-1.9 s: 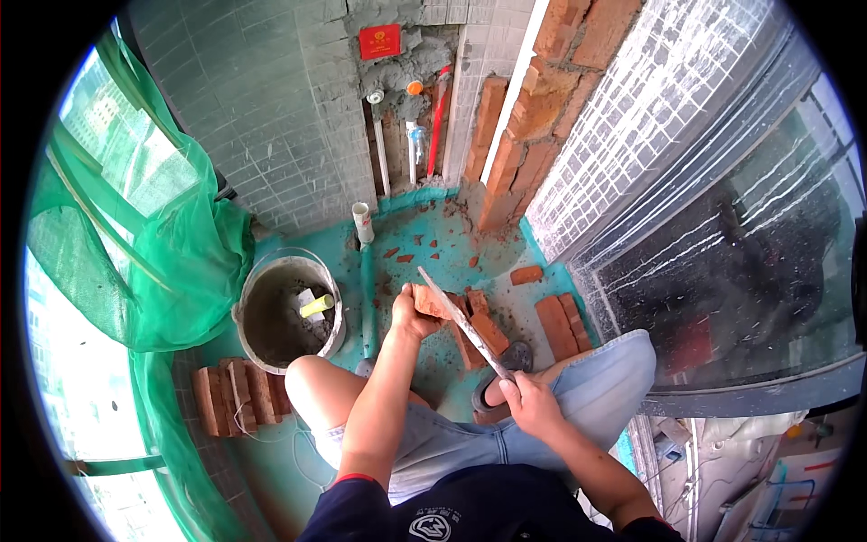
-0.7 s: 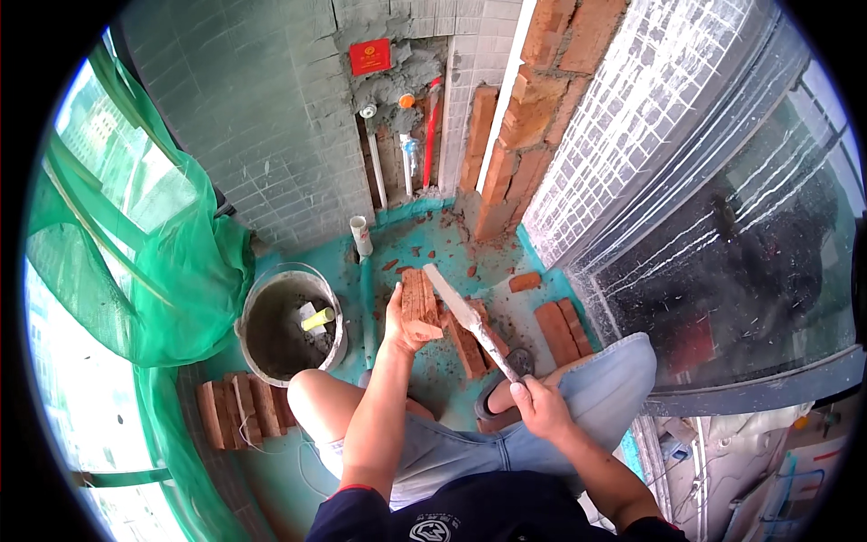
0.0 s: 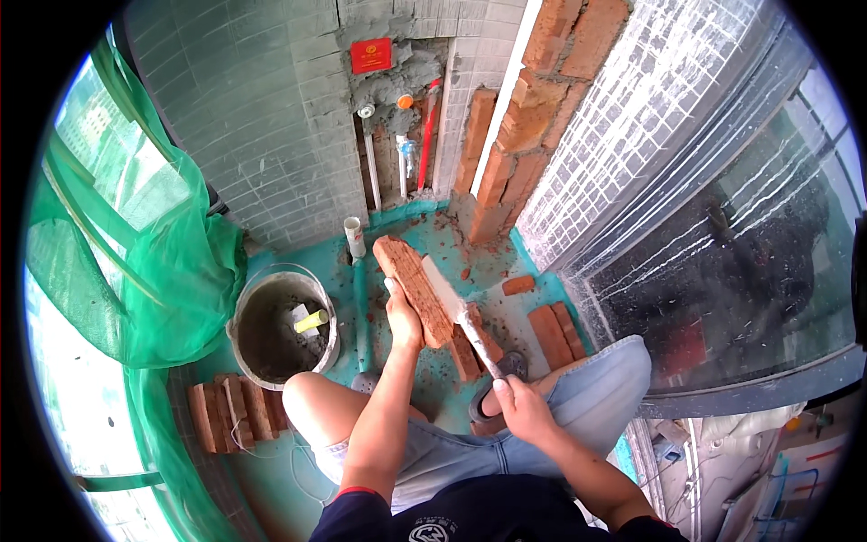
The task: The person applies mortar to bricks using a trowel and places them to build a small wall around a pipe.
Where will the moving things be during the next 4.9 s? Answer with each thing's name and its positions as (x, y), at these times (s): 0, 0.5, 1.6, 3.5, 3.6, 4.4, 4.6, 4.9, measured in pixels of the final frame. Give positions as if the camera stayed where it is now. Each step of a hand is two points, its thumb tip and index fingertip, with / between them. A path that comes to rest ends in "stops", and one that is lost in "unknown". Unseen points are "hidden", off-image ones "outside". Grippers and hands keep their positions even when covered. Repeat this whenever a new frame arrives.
metal trowel: (459, 313) (462, 308) (483, 269) (477, 249) (483, 234) (471, 286) (491, 226) (471, 314)
right hand: (503, 382)/(506, 392) (494, 374)/(502, 380) (502, 355)/(498, 356) (507, 342)/(504, 341) (513, 338)/(509, 338) (503, 349)/(497, 347) (523, 337)/(519, 348) (494, 356)/(492, 362)

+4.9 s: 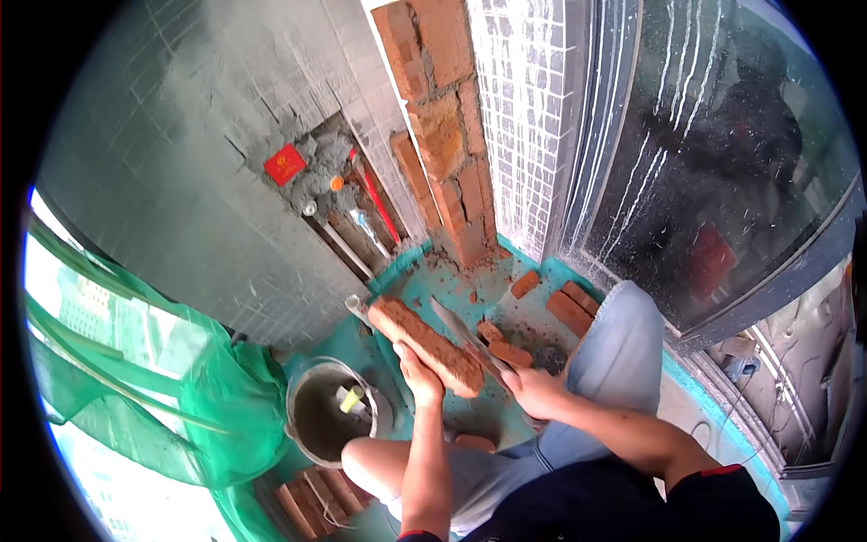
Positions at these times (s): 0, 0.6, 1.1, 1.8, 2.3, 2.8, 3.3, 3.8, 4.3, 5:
metal trowel: (469, 341) (455, 345) (445, 339) (479, 298) (475, 287) (495, 273) (517, 239) (553, 225) (542, 232) (540, 240)
long narrow red brick: (427, 347) (418, 346) (413, 339) (423, 339) (452, 363) (451, 359) (457, 330) (465, 299) (462, 298) (456, 298)
left hand: (398, 350)/(415, 326) (383, 346)/(413, 324) (379, 343)/(402, 324) (391, 345)/(416, 322) (443, 393)/(451, 323) (435, 396)/(449, 318) (471, 380)/(466, 272) (479, 306)/(437, 256) (476, 306)/(451, 272) (475, 314)/(465, 304)
right hand: (502, 370)/(508, 374) (515, 405)/(526, 403) (506, 395)/(519, 396) (492, 369)/(490, 370) (515, 370)/(493, 373) (516, 365)/(491, 362) (526, 350)/(493, 341) (528, 332)/(515, 316) (522, 334)/(508, 319) (512, 335)/(501, 320)

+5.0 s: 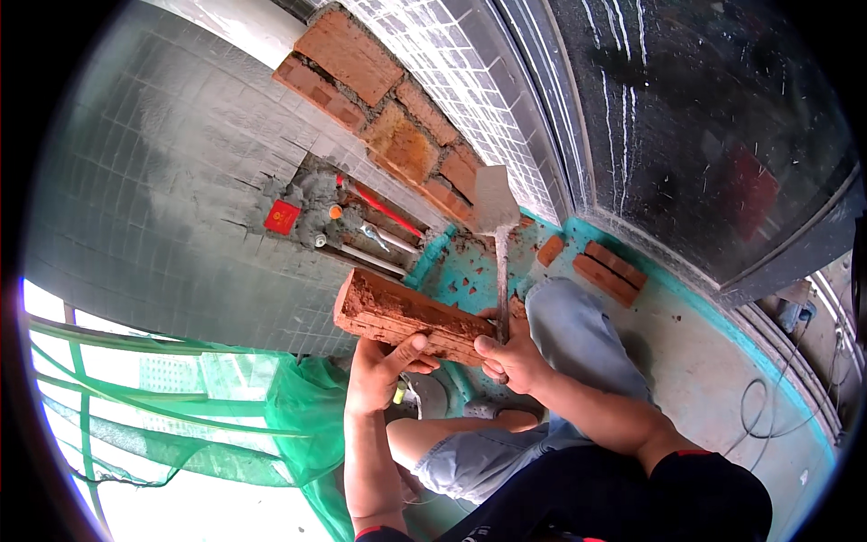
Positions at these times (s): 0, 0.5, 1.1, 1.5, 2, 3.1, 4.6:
metal trowel: (501, 234) (503, 243) (499, 245) (483, 299) (481, 298) (494, 299) (508, 309)
long narrow red brick: (416, 320) (422, 318) (314, 246) (310, 148) (350, 128) (349, 119) (347, 118)
left hand: (422, 339)/(422, 325) (431, 341)/(430, 326) (329, 257)/(323, 243) (321, 152)/(315, 145) (357, 135)/(351, 134) (354, 131)/(362, 146) (355, 123)/(352, 129)
right hand: (480, 342)/(478, 322) (480, 341)/(484, 322) (512, 341)/(507, 331) (508, 353)/(512, 368) (499, 353)/(506, 371) (508, 357)/(519, 367) (529, 360)/(536, 372)

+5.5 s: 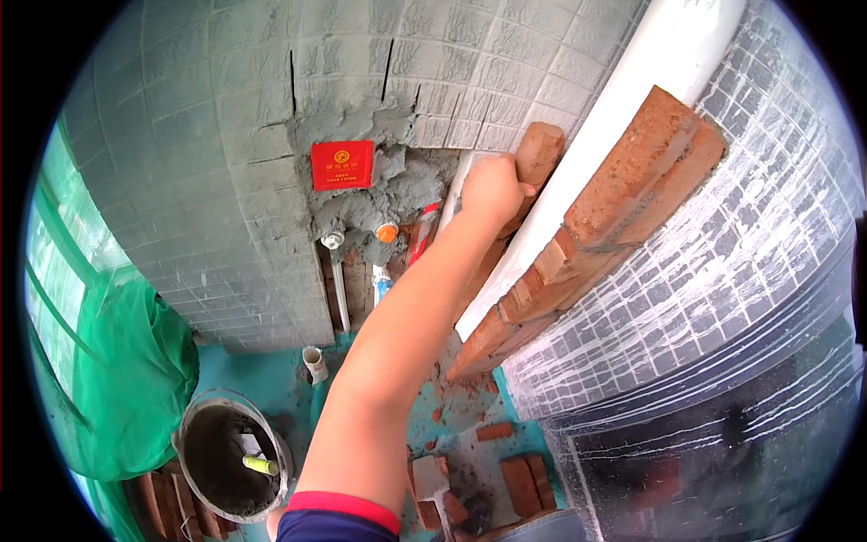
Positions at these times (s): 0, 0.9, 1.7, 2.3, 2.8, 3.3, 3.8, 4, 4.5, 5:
metal trowel: (436, 495) (445, 500) (455, 500) (480, 487) (501, 482) (498, 485) (488, 483) (485, 487) (482, 478) (396, 511)
long narrow red brick: (534, 165) (530, 166) (530, 159) (442, 320) (412, 461) (418, 469) stops
short broken red brick: hidden hidden hidden hidden hidden (503, 193) (503, 193) (490, 200) (388, 401) (358, 476)
left hand: (533, 190)/(508, 176) (518, 183)/(500, 174) (530, 166)/(506, 148) (428, 313)/(416, 303) (405, 457)/(399, 465) (430, 351)/(420, 344) (510, 210)/(505, 174) (504, 204)/(489, 177) (364, 383)/(383, 374) (337, 478)/(336, 466)

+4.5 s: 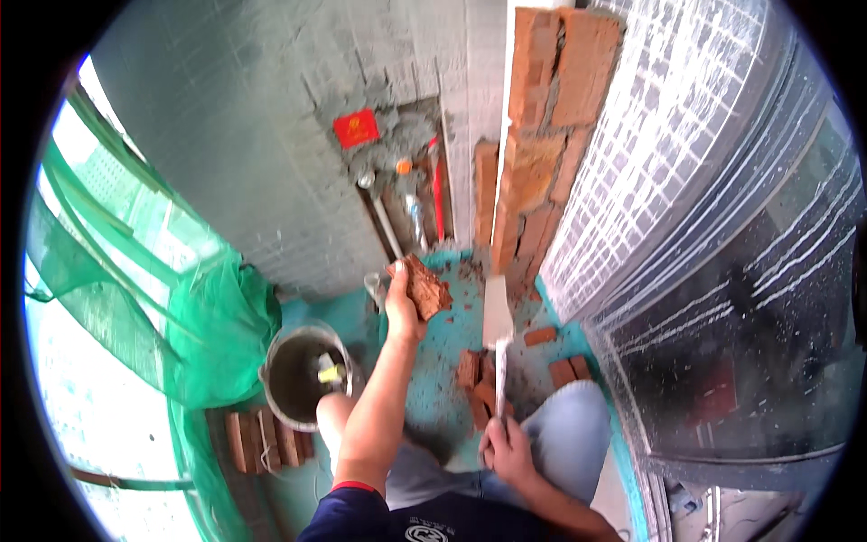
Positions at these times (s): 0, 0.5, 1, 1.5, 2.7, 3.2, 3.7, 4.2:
metal trowel: (500, 343) (432, 381) (464, 417) (440, 394) (457, 379) (457, 400) (475, 392) (461, 380)
short broken red brick: (424, 287) (407, 360) (400, 364) (403, 355) (406, 364) (423, 390) (424, 383) (386, 366)
left hand: (398, 265)/(415, 261) (384, 350)/(388, 350) (374, 356)/(379, 352) (379, 356)/(385, 354) (394, 350)/(398, 347) (409, 361)/(428, 365) (409, 358)/(427, 367) (347, 347)/(371, 347)
right hand: (492, 424)/(488, 438) (464, 440)/(471, 442) (472, 443)/(478, 445) (463, 444)/(469, 444) (484, 438)/(492, 443) (501, 450)/(509, 451) (512, 450)/(519, 451) (489, 418)/(505, 424)

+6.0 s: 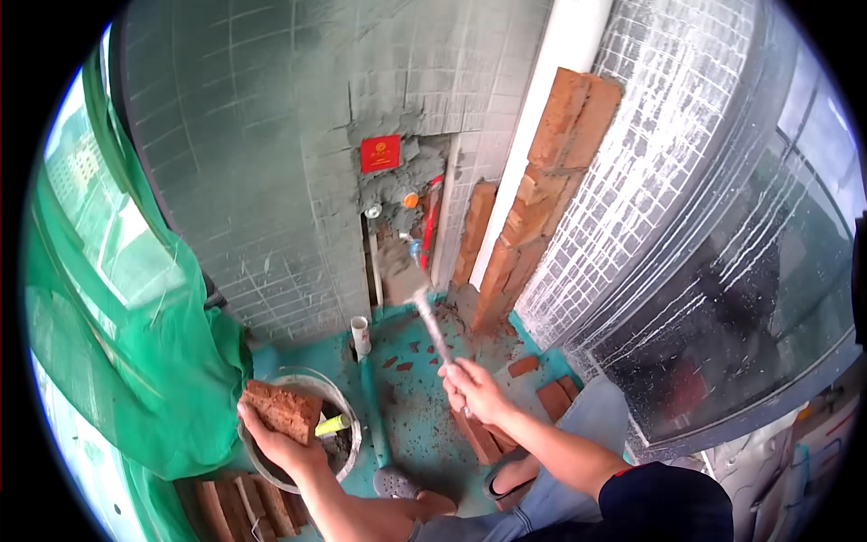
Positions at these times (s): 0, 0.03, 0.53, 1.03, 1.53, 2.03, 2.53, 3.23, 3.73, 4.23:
metal trowel: (420, 298) (435, 283) (495, 209) (496, 207) (494, 219) (338, 405) (306, 456) (298, 431) (314, 404) (313, 424)
short broken red brick: (282, 411) (283, 413) (283, 406) (296, 399) (305, 392) (244, 439) (221, 480) (218, 472) (255, 438) (245, 440)
left hand: (238, 405)/(250, 383) (237, 407)/(249, 385) (238, 398)/(252, 381) (252, 391)/(266, 373) (261, 381)/(278, 365) (193, 456)/(212, 417) (191, 494)/(198, 464) (181, 472)/(195, 448) (211, 428)/(231, 411) (210, 433)/(221, 412)
right hand: (448, 371)/(440, 381) (454, 358)/(447, 367) (492, 246)/(496, 247) (501, 250)/(503, 251) (506, 257)/(510, 256) (406, 414)/(421, 417) (326, 459)/(330, 459) (354, 422)/(369, 435) (388, 410)/(386, 394) (410, 410)/(397, 396)

